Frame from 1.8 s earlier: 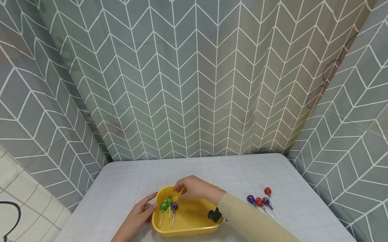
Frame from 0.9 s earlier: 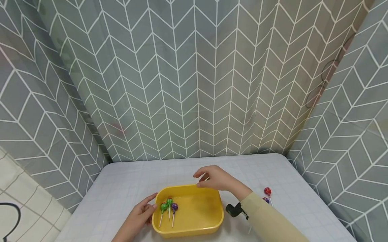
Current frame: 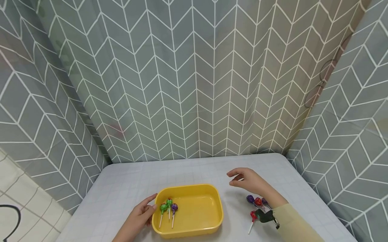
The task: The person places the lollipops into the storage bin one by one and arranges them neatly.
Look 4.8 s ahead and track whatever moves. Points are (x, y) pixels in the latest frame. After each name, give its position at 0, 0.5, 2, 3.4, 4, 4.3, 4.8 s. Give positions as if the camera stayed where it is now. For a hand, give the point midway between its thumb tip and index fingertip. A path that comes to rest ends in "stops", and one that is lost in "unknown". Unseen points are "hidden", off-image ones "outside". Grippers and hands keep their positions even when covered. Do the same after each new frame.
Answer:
purple lollipop: (251, 200) (251, 200) (251, 200) (247, 192) (242, 187) (237, 186) (228, 184)
right hand: (227, 182) (239, 188) (247, 201) (243, 193) (238, 188) (233, 187) (225, 185)

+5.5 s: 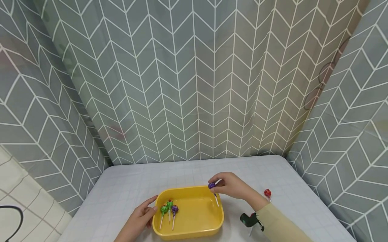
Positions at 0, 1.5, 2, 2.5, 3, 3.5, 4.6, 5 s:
purple lollipop: (213, 188) (184, 193) (182, 198) (181, 202) (181, 204) stops
right hand: (209, 189) (181, 195) (178, 201) (179, 204) (179, 206) (179, 207) (179, 205) (180, 202)

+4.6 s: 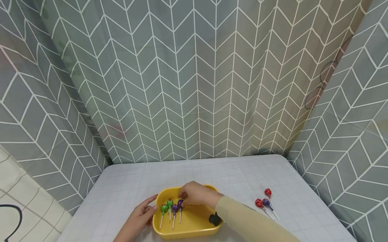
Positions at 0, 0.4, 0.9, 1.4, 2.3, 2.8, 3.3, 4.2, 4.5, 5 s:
right hand: (179, 204) (180, 202) (182, 195) (191, 187) (214, 182) (224, 183) (238, 185) (254, 192) (258, 194) (262, 198)

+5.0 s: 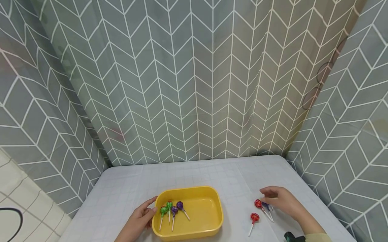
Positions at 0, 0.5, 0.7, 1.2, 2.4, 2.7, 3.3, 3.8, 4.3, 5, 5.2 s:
purple lollipop: (266, 205) (266, 204) (265, 204) (265, 204) (262, 191) (257, 188) (244, 186) (228, 185) (213, 186) (196, 192) (193, 195)
right hand: (261, 198) (263, 202) (263, 203) (262, 205) (260, 191) (255, 189) (242, 187) (226, 185) (210, 187) (193, 194) (190, 197)

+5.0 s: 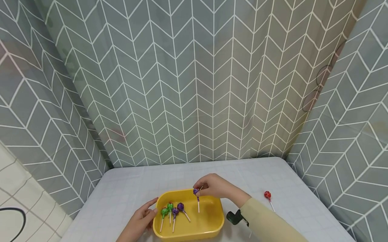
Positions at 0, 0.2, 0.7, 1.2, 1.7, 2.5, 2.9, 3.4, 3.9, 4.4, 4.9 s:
purple lollipop: (196, 193) (193, 196) (191, 198) (188, 201) (188, 205) stops
right hand: (194, 195) (191, 198) (188, 200) (186, 204) (187, 207) (187, 209) (186, 210) (187, 210) (187, 208) (188, 205) (187, 199)

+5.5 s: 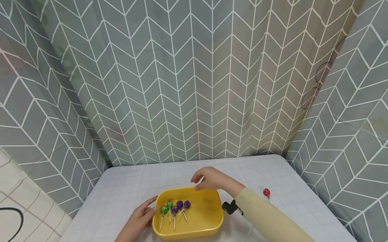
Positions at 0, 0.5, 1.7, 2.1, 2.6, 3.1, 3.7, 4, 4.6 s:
right hand: (191, 189) (200, 183) (235, 179) (248, 180) (262, 186) (266, 191) (265, 193) (265, 193) (264, 190)

